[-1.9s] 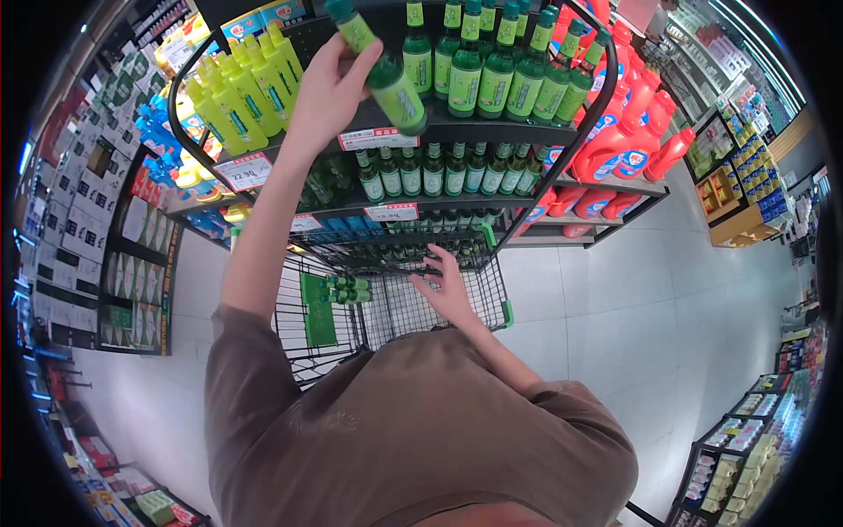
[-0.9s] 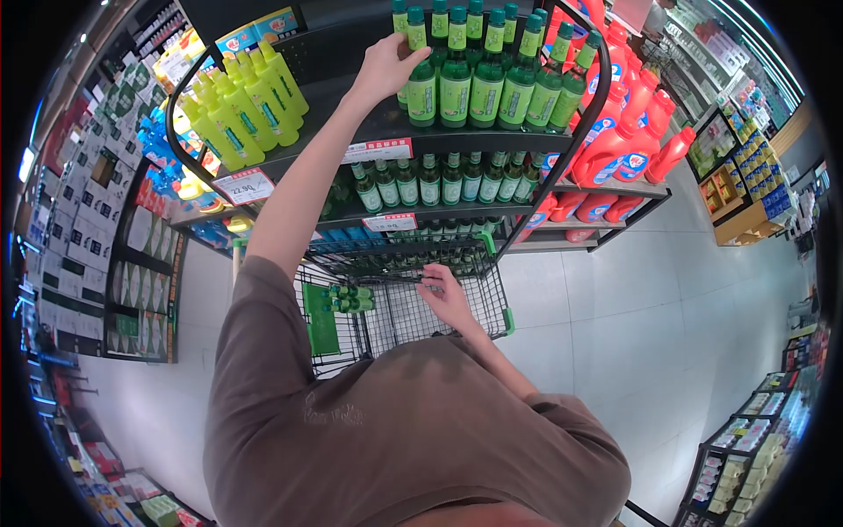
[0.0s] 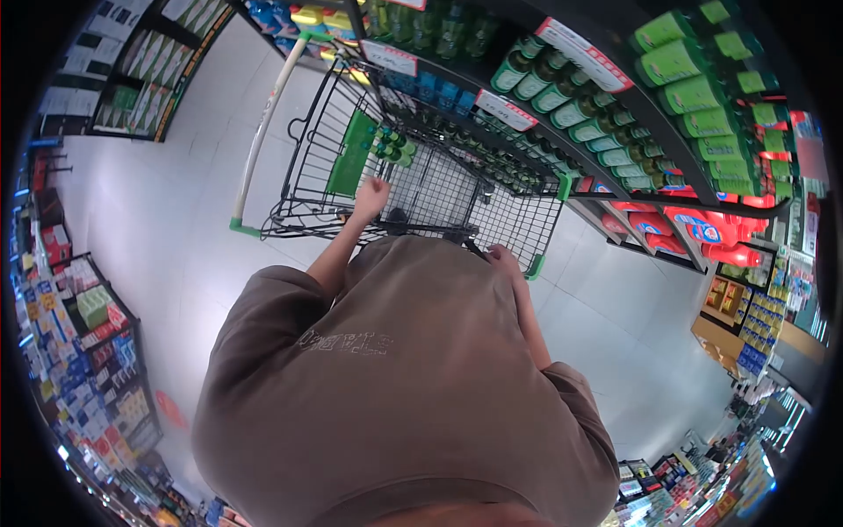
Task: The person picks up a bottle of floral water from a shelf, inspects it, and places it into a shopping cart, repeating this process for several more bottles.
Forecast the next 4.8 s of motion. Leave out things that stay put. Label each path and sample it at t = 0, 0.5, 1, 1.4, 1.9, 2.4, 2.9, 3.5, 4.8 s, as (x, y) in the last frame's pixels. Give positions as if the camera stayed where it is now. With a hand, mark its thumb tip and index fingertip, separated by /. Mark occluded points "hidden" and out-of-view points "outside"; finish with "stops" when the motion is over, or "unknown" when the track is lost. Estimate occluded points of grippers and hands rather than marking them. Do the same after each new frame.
green floral water bottle: hidden hidden (381, 146) (391, 154) (423, 167) (472, 170) (517, 185) (511, 190) (497, 192)
left hand: (388, 182)/(382, 186) (379, 177)/(370, 172) (391, 150)/(380, 143) (396, 159)/(390, 155) (430, 169)/(419, 165) (498, 110)/(468, 117) (489, 102)/(530, 112) (508, 121)/(537, 122) (510, 213)/(504, 172)
right hand: (482, 254)/(487, 247) (481, 274)/(486, 264) (485, 311)/(488, 308) (491, 295)/(493, 299) (469, 232)/(487, 207) (448, 208)/(460, 187) (543, 245)/(505, 253) (524, 248)/(486, 241) (484, 240)/(497, 210)

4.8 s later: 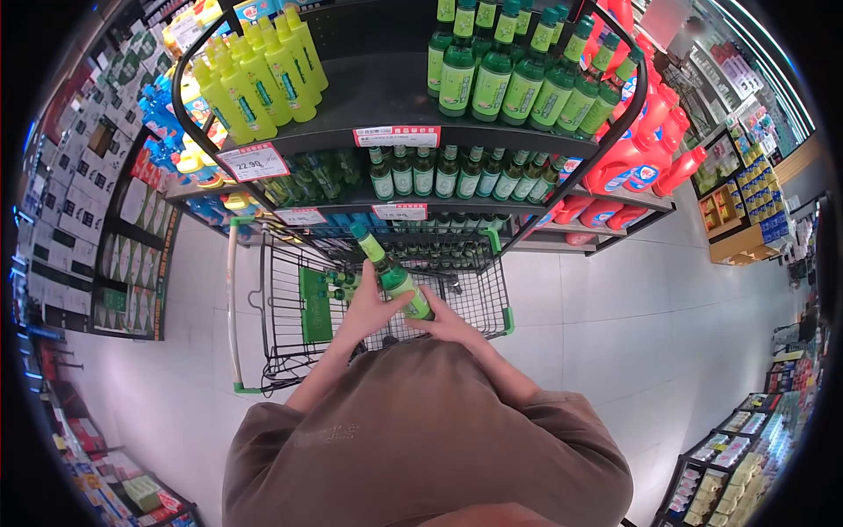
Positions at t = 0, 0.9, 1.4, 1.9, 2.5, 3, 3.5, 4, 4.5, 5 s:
green floral water bottle: (398, 279) (380, 48) (408, 46) (411, 50) (413, 61) stops
green floral water bottle: hidden hidden hidden hidden hidden hidden hidden hidden (346, 279) (356, 297)
left hand: (407, 289)/(389, 262) (396, 55)/(367, 22) (423, 49)/(399, 16) (423, 54)/(403, 24) (391, 94)/(364, 60) (356, 317)/(347, 307) (340, 316)/(326, 313) (335, 279)/(326, 267) (342, 280)/(343, 277) (358, 295)/(353, 294)
right hand: (407, 321)/(410, 293) (426, 299)/(423, 286) (433, 293)/(428, 286) (429, 290)/(423, 287) (424, 299)/(418, 297) (431, 320)/(430, 321) (462, 345)/(466, 342) (480, 363)/(484, 360) (481, 380)/(486, 381) (478, 354)/(483, 350)

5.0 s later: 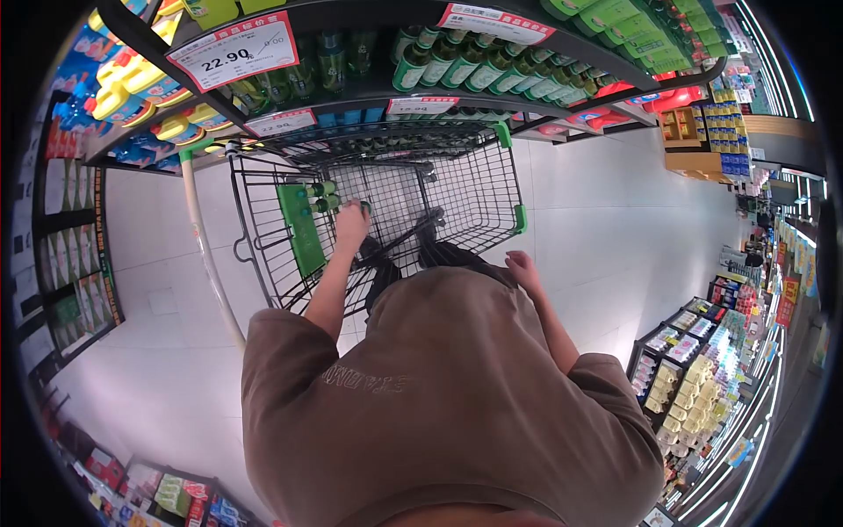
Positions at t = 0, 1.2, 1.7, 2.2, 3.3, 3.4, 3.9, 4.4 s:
green floral water bottle: (361, 211) (539, 243) (504, 219) (497, 227) (668, 24) (655, 13) outside (588, 14)
left hand: (364, 208)/(357, 208) (527, 192)/(511, 152) (506, 191)/(489, 157) (475, 180)/(499, 178) outside outside outside outside
right hand: (506, 258)/(507, 253) (561, 225)/(513, 276) (501, 256)/(496, 227) (515, 252)/(483, 238) (511, 220)/(501, 193) (510, 220)/(500, 196) (504, 221)/(493, 210) (483, 228)/(475, 225)

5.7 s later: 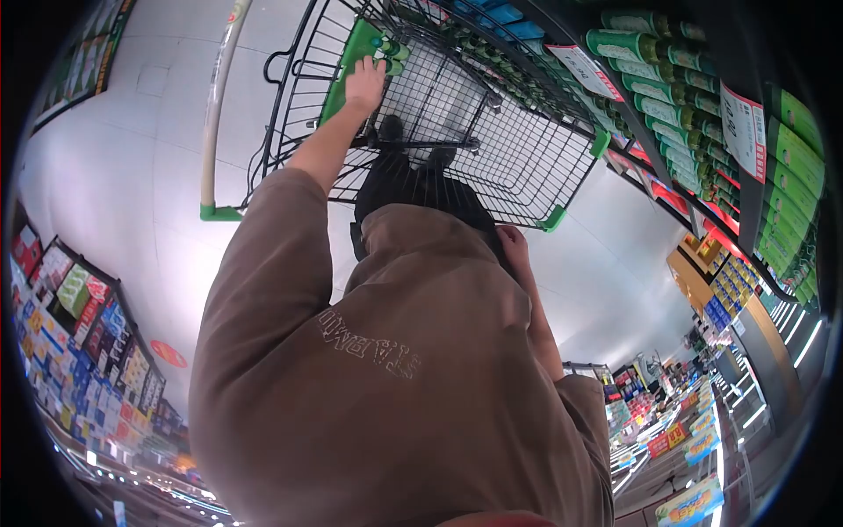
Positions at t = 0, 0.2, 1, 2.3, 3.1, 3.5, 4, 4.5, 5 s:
green floral water bottle: (383, 65) (383, 65) (385, 61) (550, 235) (589, 231) (586, 233) (576, 224) (555, 198) (569, 202)
left hand: (376, 81)/(377, 65) (379, 64)/(379, 56) (378, 68)/(379, 62) (632, 246)/(604, 238) (675, 247)/(667, 197) (669, 244)/(659, 190) (660, 238)/(650, 189) (616, 192)/(619, 203) (627, 240)/(621, 207)
right hand: (497, 229)/(498, 226) (496, 233)/(496, 231) (494, 233)/(495, 232) (571, 213)/(518, 225) (605, 240)/(544, 244) (600, 247)/(545, 275) (590, 262)/(543, 252) (535, 290)/(555, 236) (546, 261)/(579, 223)

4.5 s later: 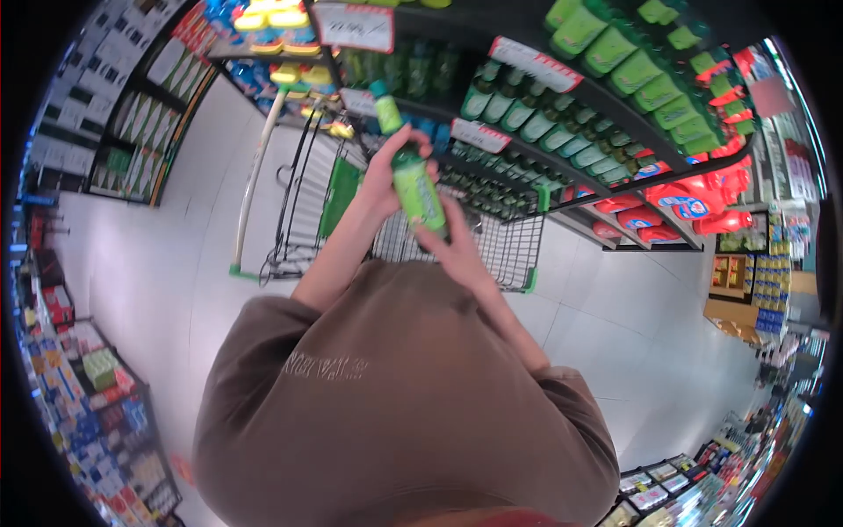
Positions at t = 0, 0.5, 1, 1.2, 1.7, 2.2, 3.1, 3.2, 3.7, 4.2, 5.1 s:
green floral water bottle: (412, 174) (440, 186) (496, 19) outside outside outside outside stops
left hand: (403, 129)/(424, 141) (448, 159)/(448, 153) outside outside outside outside (350, 207)/(341, 205) (351, 219)/(343, 215) (367, 195)/(360, 184) (363, 186)/(366, 175) (372, 192)/(369, 188)
right hand: (417, 231)/(426, 199) (436, 227)/(456, 197) (440, 223)/(472, 187) (445, 222)/(468, 190) (464, 222)/(481, 197) (464, 217)/(478, 194) (441, 261)/(443, 253) (435, 273)/(438, 264) (428, 294)/(437, 281) (424, 304)/(445, 281) (429, 299)/(450, 283)

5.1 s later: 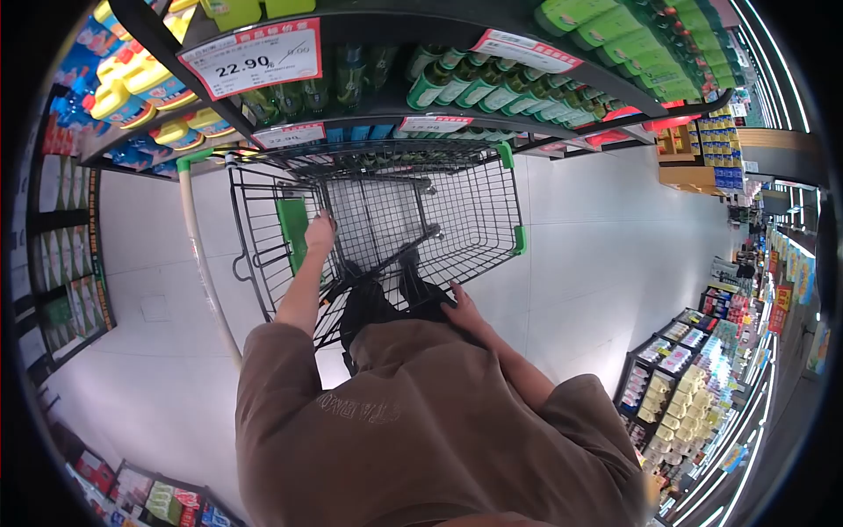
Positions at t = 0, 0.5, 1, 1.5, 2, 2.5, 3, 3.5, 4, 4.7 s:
green floral water bottle: (328, 224) (401, 254) (468, 254) (483, 275) (461, 255) (435, 250) (448, 241) (456, 252) (479, 206) outside
left hand: (329, 221)/(323, 217) (414, 258)/(401, 261) (508, 242)/(485, 259) (489, 262)/(510, 240) (458, 242)/(478, 231) (439, 247)/(450, 237) (450, 244)/(470, 219) (493, 248)/(493, 238) (550, 224)/(523, 211) outside
right hand: (442, 305)/(453, 280) (446, 286)/(450, 251) (479, 283)/(481, 253) (543, 318)/(498, 330) (511, 268)/(474, 317) (478, 300)/(466, 268) (494, 320)/(476, 287) (486, 318)/(469, 281) (494, 270)/(522, 211) (477, 268)/(483, 219)

